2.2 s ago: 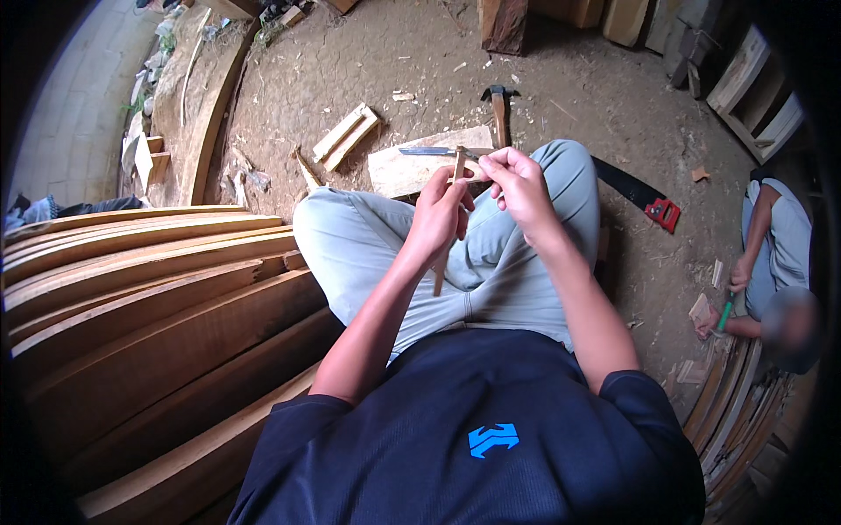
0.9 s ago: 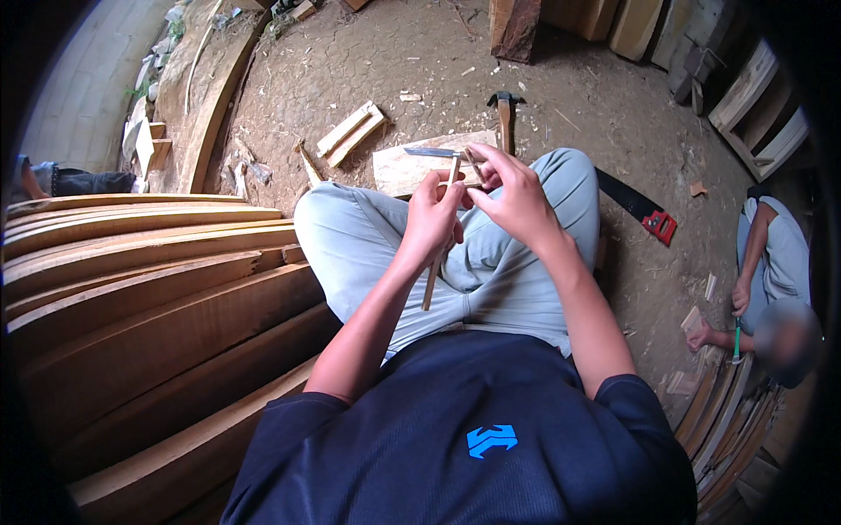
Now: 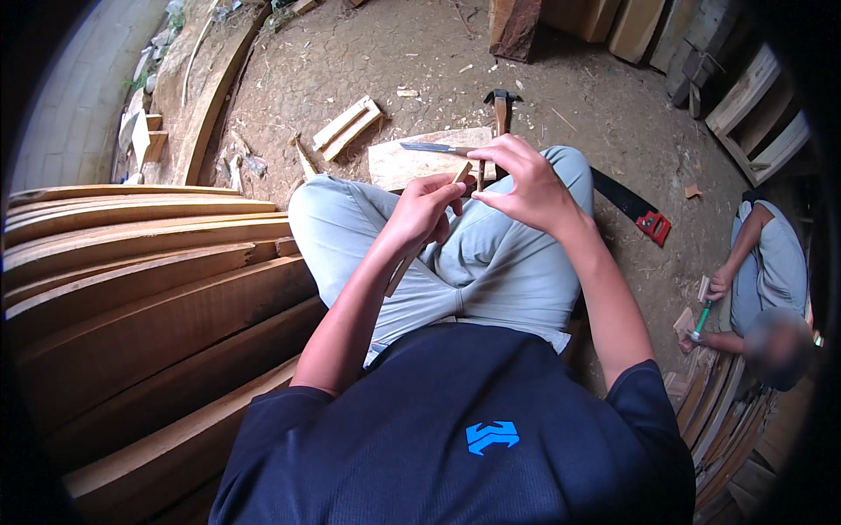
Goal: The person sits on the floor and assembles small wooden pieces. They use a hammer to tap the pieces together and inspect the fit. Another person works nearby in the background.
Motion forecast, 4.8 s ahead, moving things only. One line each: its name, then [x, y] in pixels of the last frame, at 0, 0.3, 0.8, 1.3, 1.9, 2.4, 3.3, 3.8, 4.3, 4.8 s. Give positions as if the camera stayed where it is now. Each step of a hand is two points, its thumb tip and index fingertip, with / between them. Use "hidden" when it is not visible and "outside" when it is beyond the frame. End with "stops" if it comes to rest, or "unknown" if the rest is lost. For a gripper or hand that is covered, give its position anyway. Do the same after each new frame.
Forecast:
long thin wooden stick: [423, 236] [424, 236] [424, 236] [420, 236] [413, 224] [421, 220] [425, 192] [402, 203] [423, 227] [463, 253]
short wooden strip: [481, 175] [482, 173] [483, 175] [462, 190] [464, 191] [473, 197] [485, 203] [475, 226] [465, 219] [468, 237]
left hand: [462, 186]/[472, 187] [463, 182]/[475, 186] [462, 184]/[474, 187] [451, 204]/[460, 211] [460, 210]/[449, 201] [468, 209]/[458, 213] [472, 213]/[471, 214] [458, 231]/[465, 232] [460, 218]/[449, 241] [465, 239]/[453, 254]
right hand: [484, 192]/[476, 155] [489, 188]/[479, 153] [485, 196]/[476, 145] [467, 182]/[465, 185] [467, 181]/[468, 191] [473, 182]/[486, 200] [489, 191]/[493, 222] [478, 217]/[492, 233] [477, 220]/[482, 210] [483, 242]/[484, 240]

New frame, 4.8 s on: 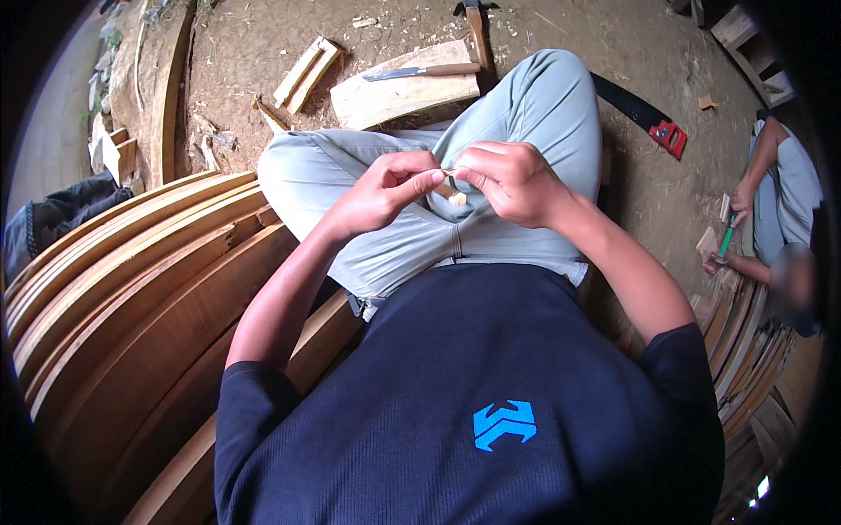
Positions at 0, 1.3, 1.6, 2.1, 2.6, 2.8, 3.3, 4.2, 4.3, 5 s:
long thin wooden stick: [445, 192] [452, 201] [445, 228] [457, 190] [435, 213] [433, 202] [437, 197] [460, 190] [453, 191] [419, 172]
short wooden strip: [448, 172] [464, 183] [471, 208] [451, 165] [449, 173] [450, 180] [453, 170] [448, 146] [449, 146] [411, 141]
left hand: [445, 176]/[435, 193] [438, 196]/[447, 188] [440, 216]/[456, 207] [437, 165]/[426, 193] [444, 182]/[441, 176] [431, 181]/[435, 174] [437, 174]/[434, 171] [435, 131]/[427, 166] [432, 131]/[427, 165] [396, 138]/[391, 171]
right hand: [468, 175]/[469, 172] [472, 176]/[493, 195] [480, 203]/[492, 212] [480, 182]/[475, 156] [471, 173]/[476, 173] [463, 170]/[475, 190] [462, 162]/[470, 176] [479, 155]/[462, 138] [477, 156]/[460, 139] [515, 23]/outside

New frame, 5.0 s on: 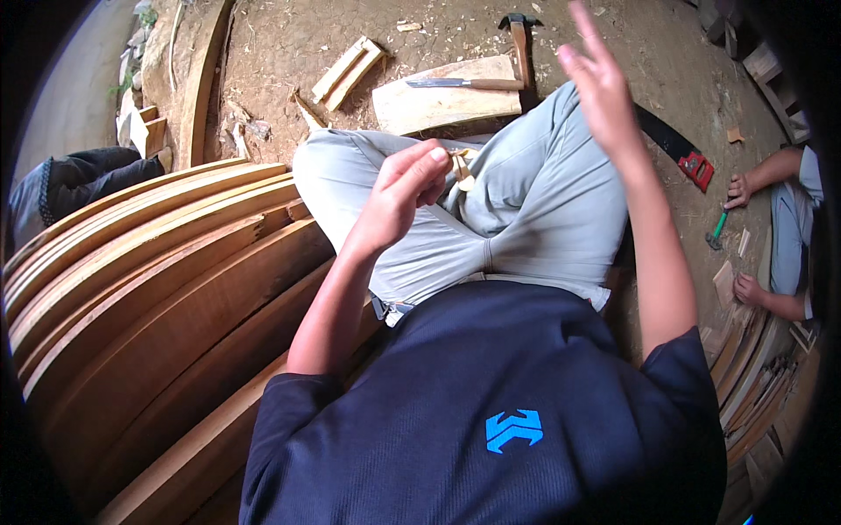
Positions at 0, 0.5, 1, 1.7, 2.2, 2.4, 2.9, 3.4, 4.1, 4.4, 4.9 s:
long thin wooden stick: [464, 188] [478, 145] [471, 203] [487, 197] [484, 206] [468, 170] [483, 209] [484, 223] [433, 219] [438, 203] [444, 207]
short wooden strip: [459, 156] [466, 155] [468, 176] [477, 175] [474, 178] [481, 188] [492, 190] [490, 206] [444, 195] [445, 185] [449, 170]
left hand: [444, 151]/[436, 184] [471, 173]/[466, 171] [467, 186]/[456, 181] [466, 177]/[459, 175] [472, 182]/[453, 178] [474, 189]/[456, 187] [478, 191]/[478, 182] [475, 201]/[484, 194] [432, 193]/[430, 188] [435, 182]/[428, 177] [441, 174]/[450, 167]
right hand: [566, 48]/[574, 12] [490, 151]/[487, 143] [483, 177]/[476, 175] [488, 173]/[483, 165] [500, 196]/[499, 175] [506, 179]/[509, 167] [529, 182]/[517, 140] [507, 203]/[509, 205] [489, 151]/[472, 127] [457, 183]/[444, 179] [465, 170]/[447, 156]

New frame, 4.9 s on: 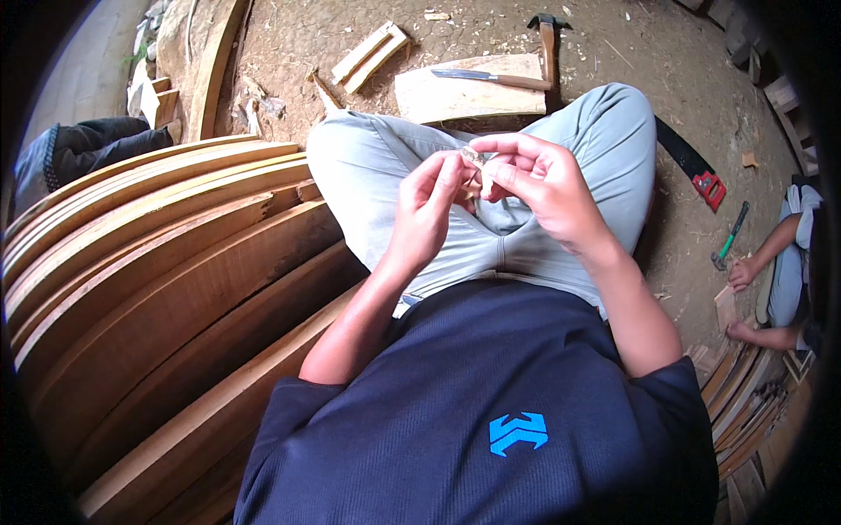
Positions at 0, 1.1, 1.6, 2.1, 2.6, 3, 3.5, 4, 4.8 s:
long thin wooden stick: [467, 199] hidden hidden hidden [495, 177] [486, 178] [492, 187] [508, 221] [502, 200]
short wooden strip: [476, 163] [491, 189] [496, 197] [494, 200] [475, 189] [492, 186] [498, 210] [488, 202] [491, 206]
left hand: [467, 166]/[475, 160] [480, 201]/[484, 191] [480, 210]/[488, 197] [475, 210]/[488, 198] [457, 191]/[476, 186] [464, 200]/[483, 186] [462, 213]/[492, 212] [481, 213]/[483, 209] [490, 209]/[492, 213]
right hand: [493, 164]/[475, 148] [508, 197]/[507, 186] [510, 196]/[510, 198] [513, 203]/[515, 196] [656, 89]/[658, 73] [520, 191]/[516, 170] [519, 218]/[521, 208] [512, 203]/[514, 186] [507, 215]/[510, 211]

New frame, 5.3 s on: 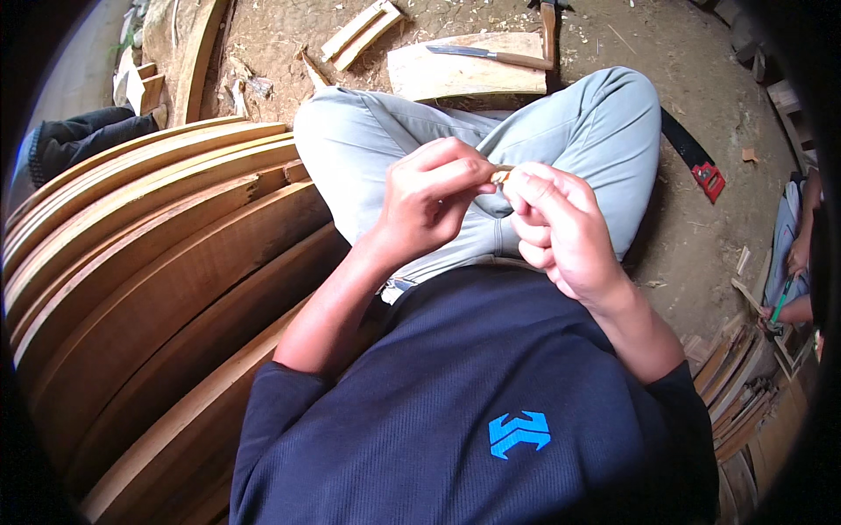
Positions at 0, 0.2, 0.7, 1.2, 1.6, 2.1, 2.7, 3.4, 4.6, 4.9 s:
long thin wooden stick: [501, 168] [503, 177] [506, 198] [510, 210] [513, 196] [499, 183] [503, 140] [493, 174] [489, 207] [496, 184]
short wooden strip: [499, 177] [502, 188] [497, 172] [482, 148] [482, 142] [487, 143] [494, 146] [476, 139] [496, 151] [498, 156]
left hand: [481, 181]/[492, 175] [482, 188]/[492, 183] [490, 175]/[481, 187] [474, 150]/[476, 168] [477, 152]/[480, 156] [477, 145]/[474, 146] [464, 137]/[482, 133] [464, 146]/[465, 138] [492, 153]/[489, 150] [493, 157]/[490, 147]
right hand: [523, 170]/[520, 204] [527, 184]/[534, 210] [516, 180]/[520, 162] [509, 156]/[506, 139] [519, 150]/[516, 135] [512, 150]/[514, 149] [516, 140]/[525, 165] [510, 142]/[488, 130] [516, 159]/[512, 152] [527, 170]/[533, 149]

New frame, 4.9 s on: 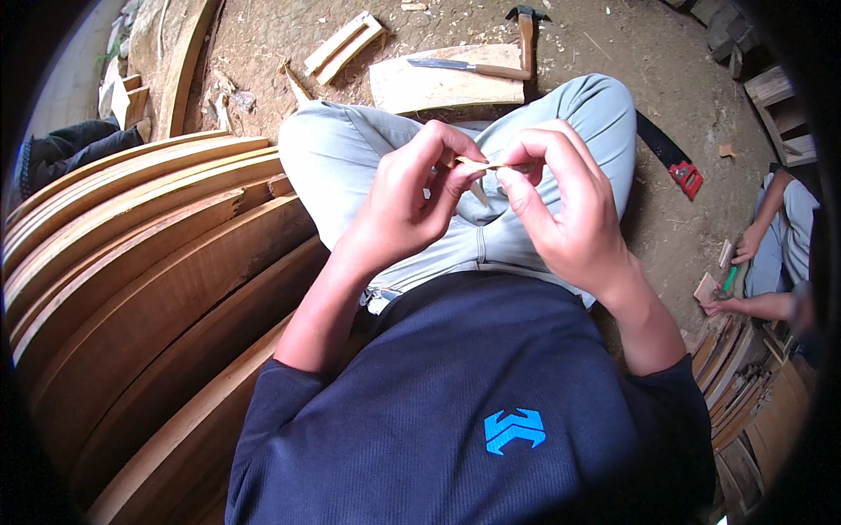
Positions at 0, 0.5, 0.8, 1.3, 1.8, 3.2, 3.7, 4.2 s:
long thin wooden stick: [478, 192] [477, 125] [492, 128] [483, 144] [445, 134] [461, 113] [450, 122] [448, 102]
short wooden strip: [480, 165] [514, 195] [514, 199] [683, 51] hidden hidden hidden hidden
left hand: [475, 166]/[472, 156] [489, 172]/[493, 175] [491, 166]/[491, 168] [416, 100]/[422, 97] [363, 94]/[368, 58] [394, 68]/[417, 63] [397, 81]/[396, 84] [348, 82]/[381, 85]
right hand: [508, 177]/[513, 157] [522, 200]/[539, 193] [499, 229]/[528, 232] [673, 77]/[693, 70] [475, 153]/[460, 139] [478, 139]/[470, 147] [484, 142]/[461, 142] [504, 122]/[486, 122]

